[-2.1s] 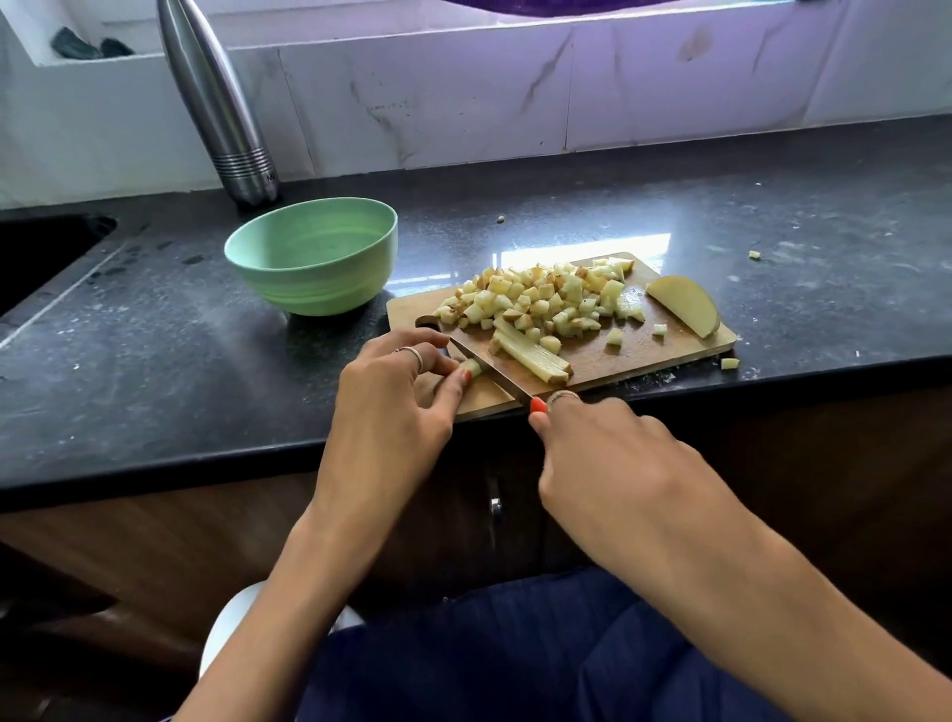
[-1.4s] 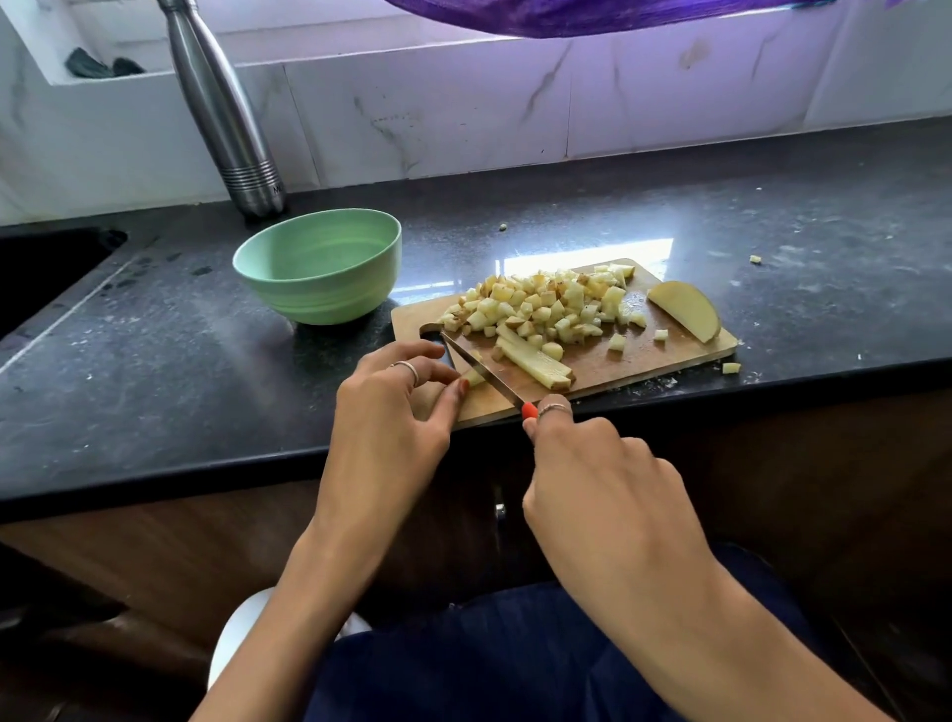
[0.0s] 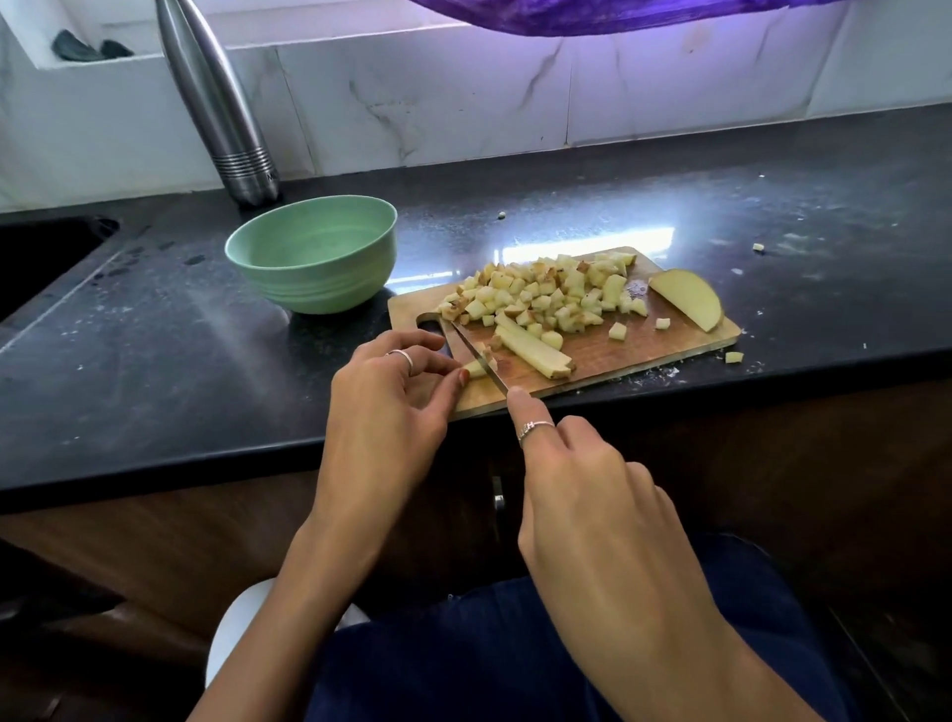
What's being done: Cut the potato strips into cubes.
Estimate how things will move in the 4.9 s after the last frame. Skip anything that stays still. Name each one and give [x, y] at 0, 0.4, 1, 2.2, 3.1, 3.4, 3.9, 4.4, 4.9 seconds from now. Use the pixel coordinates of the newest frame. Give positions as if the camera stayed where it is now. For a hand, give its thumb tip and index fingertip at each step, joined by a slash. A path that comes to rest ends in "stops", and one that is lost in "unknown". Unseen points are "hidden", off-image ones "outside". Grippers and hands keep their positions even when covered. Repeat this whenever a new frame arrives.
red-handled knife: [500, 386] [488, 372] [504, 376] [516, 388] [589, 429] [592, 429] [582, 425] [569, 411] [586, 385]
long potato strip: [531, 353] [531, 353] [531, 353] [531, 353] [531, 353] [537, 365] [543, 356] [569, 349] [602, 336]
long potato strip: [538, 345] [538, 345] [538, 345] [538, 345] [538, 345] hidden hidden hidden [613, 325]
left hand: [462, 373]/[462, 364] [463, 370]/[464, 364] [469, 367]/[468, 358] [474, 359]/[471, 351] [545, 322]/[561, 317] [584, 351]/[597, 346] [564, 366]/[589, 342] [590, 367]/[594, 338] [661, 323]/[659, 302]
right hand: [524, 529]/[512, 417] [491, 419]/[487, 319] [517, 413]/[495, 329] [525, 401]/[506, 354] [602, 427]/[575, 390] [600, 435]/[569, 386] [585, 430]/[561, 365] [579, 415]/[550, 355] [599, 382]/[564, 343]

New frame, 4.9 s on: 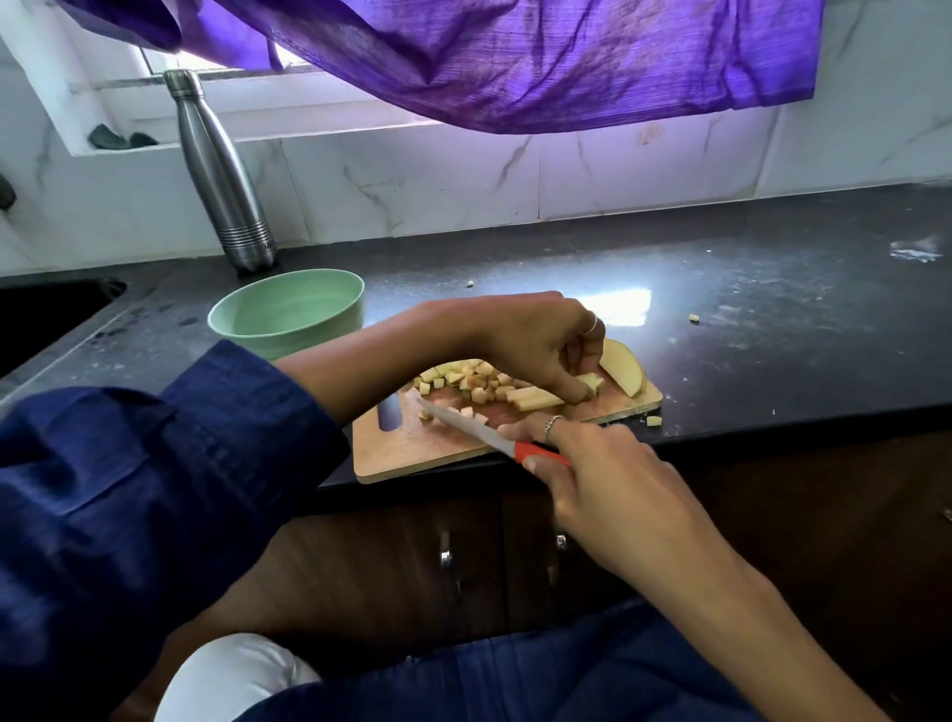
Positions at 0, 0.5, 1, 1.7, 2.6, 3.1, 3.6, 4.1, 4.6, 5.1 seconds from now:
red-handled knife: [509, 447] [507, 428] [503, 430] [544, 404] [484, 443] [502, 460] [472, 446] [457, 442] [450, 439] [459, 431]
long potato strip: [543, 399] [565, 376] [565, 371] [414, 406] [432, 435] [428, 433] [425, 435] stops
long potato strip: [547, 390] [573, 378] stops
left hand: [586, 390]/[585, 370] [594, 357]/[604, 343] [592, 343]/[600, 329] [399, 391]/[376, 373] [421, 437]/[424, 424] stops
right hand: [519, 444]/[491, 407] [518, 417]/[495, 384] [519, 424]/[494, 378] [561, 428]/[541, 371] [494, 477]/[481, 424] [518, 502]/[505, 455] [490, 498]/[474, 446] [471, 491]/[459, 438] [458, 478]/[446, 425] [471, 469]/[461, 422]

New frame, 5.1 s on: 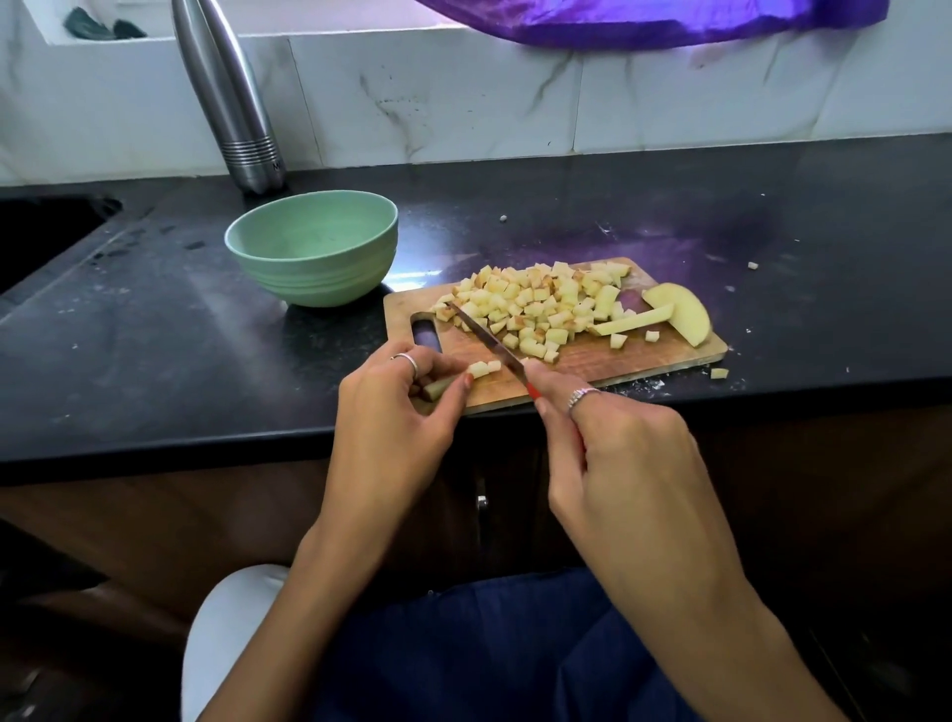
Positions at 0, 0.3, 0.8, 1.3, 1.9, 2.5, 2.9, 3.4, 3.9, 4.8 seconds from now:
red-handled knife: [521, 372] [510, 394] [540, 376] [509, 380] [522, 367] [528, 379] [489, 382] [498, 385] [511, 388] [493, 391]
long potato strip: [458, 378] [450, 380] [465, 374] [469, 374] [477, 368] [471, 368] [462, 371] stops
left hand: [469, 373]/[470, 365] [466, 373]/[469, 365] [486, 369]/[472, 344] [467, 378]/[463, 368] [473, 369]/[464, 363] [474, 369]/[468, 353] [457, 377]/[454, 363] [454, 376]/[456, 363] [467, 368]/[458, 359] [457, 371]/[457, 352]
right hand: [533, 414]/[522, 363] [529, 461]/[512, 399] [549, 412]/[537, 364] [523, 429]/[510, 369] [541, 408]/[525, 351] [542, 446]/[536, 384] [508, 440]/[494, 378] [509, 445]/[497, 374] [521, 419]/[509, 370] [497, 420]/[488, 364]

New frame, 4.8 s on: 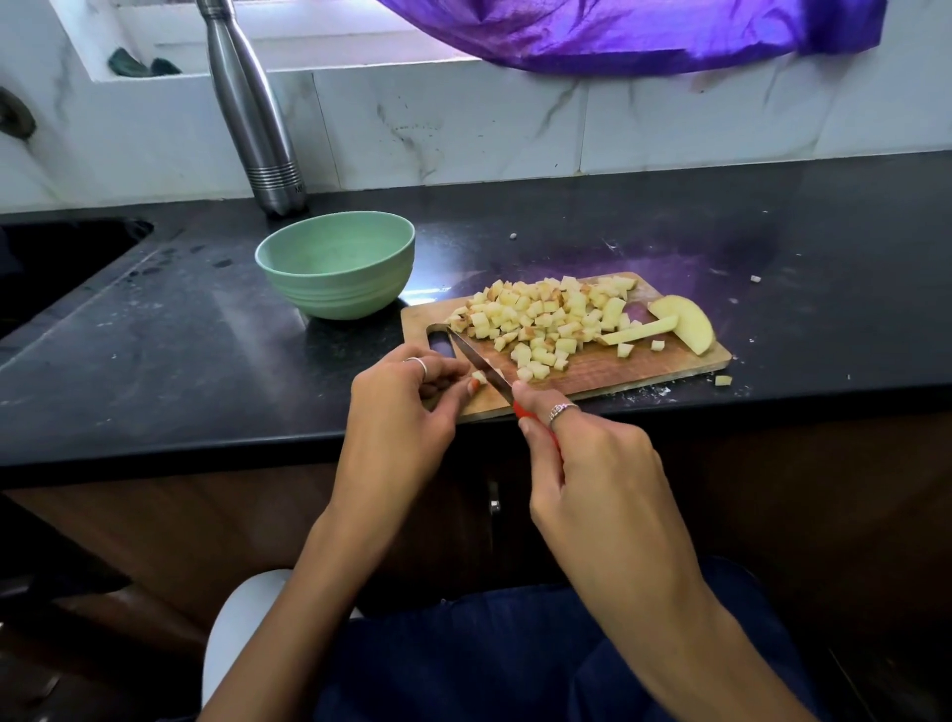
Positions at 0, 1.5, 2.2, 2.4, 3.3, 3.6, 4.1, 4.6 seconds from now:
red-handled knife: [507, 395] [609, 420] [603, 409] [606, 372] [630, 362] [662, 354] [562, 381] [540, 395]
long potato strip: [640, 332] [640, 332] [656, 297] [608, 231] [478, 315] [484, 365] [474, 368] [475, 372]
left hand: [472, 378]/[472, 360] [510, 304]/[523, 291] [647, 299]/[632, 307] [602, 230]/[600, 250] [456, 319]/[478, 313] [467, 371]/[474, 353] [483, 367]/[478, 350] [484, 371]/[479, 361]
right hand: [512, 422]/[502, 370] [640, 439]/[623, 422] [630, 423]/[609, 396] [633, 371]/[626, 351] [660, 378]/[644, 356] [694, 371]/[674, 352] [573, 412]/[567, 377] [554, 434]/[549, 386]

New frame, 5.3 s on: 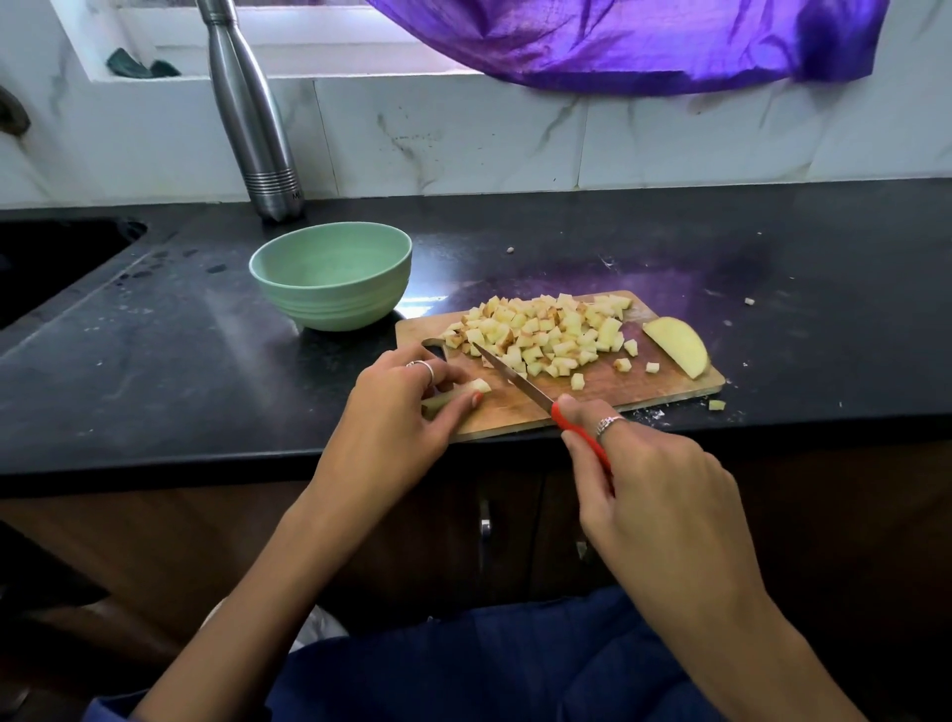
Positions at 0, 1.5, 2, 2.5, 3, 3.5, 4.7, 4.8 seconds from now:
red-handled knife: [549, 406] [518, 389] [515, 418] [510, 419] [531, 405] [511, 419] [557, 438] [584, 447]
long potato strip: [458, 393] [465, 395] [474, 392] [465, 395] [478, 395] [477, 394] hidden hidden
left hand: [479, 390]/[469, 375] [466, 397]/[457, 392] [471, 397]/[469, 386] [456, 401]/[455, 392] [473, 395]/[467, 386] [468, 398]/[469, 390] [464, 392]/[466, 384] [467, 388]/[470, 381]
right hand: [564, 447]/[558, 405] [529, 422]/[524, 385] [531, 486]/[528, 428] [523, 463]/[516, 416] [542, 448]/[540, 406] [528, 508]/[525, 438] [572, 438]/[561, 424] [602, 443]/[589, 440]

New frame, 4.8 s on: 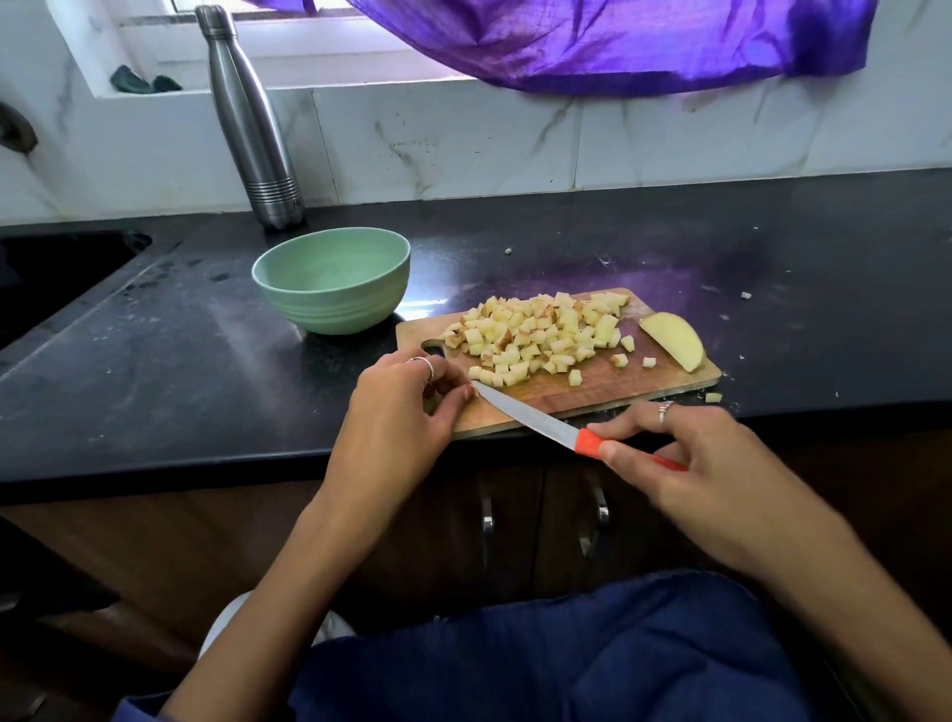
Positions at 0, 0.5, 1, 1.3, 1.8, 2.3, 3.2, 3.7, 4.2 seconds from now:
red-handled knife: [579, 441] [613, 407] [629, 420] [634, 419] [634, 412] [640, 362] [623, 385] [563, 423] [647, 441]
half-moon potato slice: [674, 339] [674, 339] [674, 339] [677, 346] [671, 333] [564, 225] [477, 396] [489, 395] [487, 394]
left hand: [465, 387]/[467, 380] [480, 363]/[476, 356] [656, 318]/[708, 305] [663, 346]/[695, 342] [667, 321]/[680, 320] [565, 242]/[561, 215] [472, 416]/[471, 392] [490, 408]/[468, 373] [500, 417]/[470, 366]
right hand: [596, 437]/[583, 434] [639, 425]/[636, 414] [653, 442]/[646, 423] [657, 438]/[644, 414] [664, 434]/[654, 403] [669, 364]/[649, 352] [653, 404]/[637, 394] [578, 443]/[564, 434] [667, 454]/[662, 454]

